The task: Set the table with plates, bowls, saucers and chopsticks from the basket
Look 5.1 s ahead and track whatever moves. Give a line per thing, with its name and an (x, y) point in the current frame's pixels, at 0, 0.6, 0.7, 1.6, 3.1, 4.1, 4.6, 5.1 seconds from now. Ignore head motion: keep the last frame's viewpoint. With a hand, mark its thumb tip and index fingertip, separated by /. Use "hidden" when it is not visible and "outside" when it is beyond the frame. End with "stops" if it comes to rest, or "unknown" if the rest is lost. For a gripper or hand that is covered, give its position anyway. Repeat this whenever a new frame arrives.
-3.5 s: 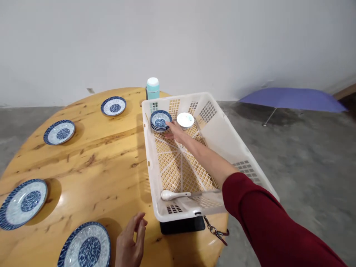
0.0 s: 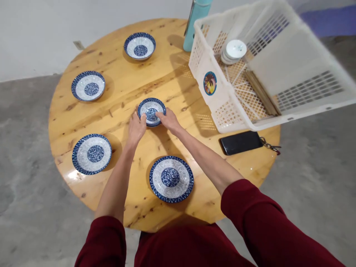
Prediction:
blue and white patterned bowl: (151, 111) (157, 106) (163, 113) (176, 177) (172, 177) stops
left hand: (144, 112)/(143, 111) (145, 113)/(145, 104) (149, 123)/(149, 112) (162, 183)/(162, 172) (133, 223)/(135, 209) (36, 235)/(54, 217) (44, 190)/(60, 181) (63, 158)/(74, 155)
right hand: (156, 112)/(159, 110) (167, 106)/(168, 103) (176, 115)/(175, 111) (189, 181)/(189, 173) (190, 200)/(189, 188) (105, 212)/(106, 203) (146, 136)/(146, 136) (163, 118)/(163, 122)

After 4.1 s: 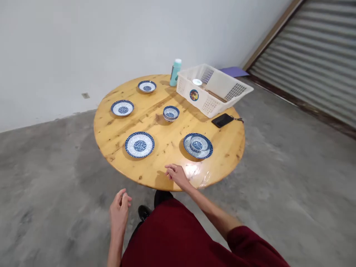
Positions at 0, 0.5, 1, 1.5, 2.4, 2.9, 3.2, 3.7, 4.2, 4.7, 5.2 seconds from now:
blue and white patterned bowl: (171, 113) (171, 113) (173, 114) (172, 109) (144, 146) (142, 144) stops
left hand: (127, 193)/(127, 191) (121, 164)/(123, 164) (129, 141)/(130, 144) (134, 127)/(137, 128) (137, 138)/(142, 138) (138, 137)/(142, 139) (138, 137)/(142, 138) (129, 128)/(134, 130) (145, 116)/(149, 116) (162, 114)/(164, 110) (159, 110)/(160, 107)
right hand: (169, 170)/(165, 168) (176, 120)/(175, 122) (180, 112)/(179, 116) (175, 116)/(173, 115) (146, 147)/(151, 149) (143, 147)/(143, 151) (144, 146)/(145, 152) (160, 129)/(160, 132) (175, 116)/(177, 118) (176, 118)/(177, 118) (171, 114)/(172, 114)

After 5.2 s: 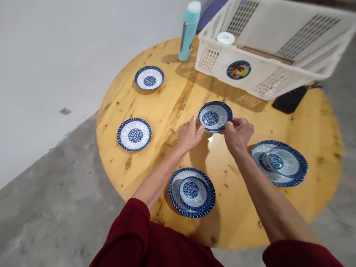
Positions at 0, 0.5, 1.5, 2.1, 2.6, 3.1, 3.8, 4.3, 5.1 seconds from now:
blue and white patterned bowl: (215, 116) (159, 136) (135, 136) (134, 132) stops
blue and white patterned bowl: hidden (213, 122) (213, 122) (213, 122) (213, 122) (184, 101) (147, 74) (146, 76) (144, 67)
left hand: (204, 126)/(199, 117) (147, 140)/(149, 136) (125, 132)/(130, 133) (116, 124)/(122, 126) (135, 117)/(138, 117) (154, 115)/(157, 118) (138, 70)/(139, 75) (140, 72)/(143, 74) (137, 64)/(139, 67)
right hand: (225, 125)/(223, 121) (170, 141)/(169, 139) (140, 142)/(145, 141) (143, 151)/(147, 150) unknown

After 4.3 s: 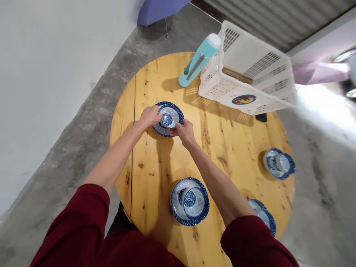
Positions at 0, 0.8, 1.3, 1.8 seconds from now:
left hand: (161, 115)/(160, 114) (159, 108)/(155, 108) (119, 157)/(120, 150) outside
right hand: (175, 126)/(177, 122) (182, 125)/(183, 123) (175, 206)/(169, 198) outside

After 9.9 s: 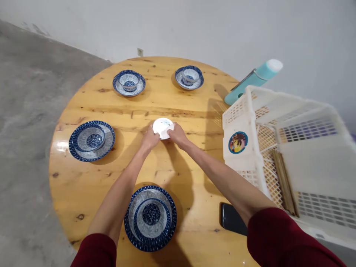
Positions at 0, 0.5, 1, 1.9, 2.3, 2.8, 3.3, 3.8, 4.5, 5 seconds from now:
small white saucer: (163, 127) (163, 126) (168, 122) (198, 232) stops
right hand: (167, 133)/(167, 126) (169, 129)/(171, 128) (178, 122)/(177, 124) (211, 236)/(206, 233) (210, 238)/(204, 230) (215, 247)/(207, 236) (228, 260)/(219, 248) outside (158, 151)/(157, 154) (171, 132)/(172, 133)

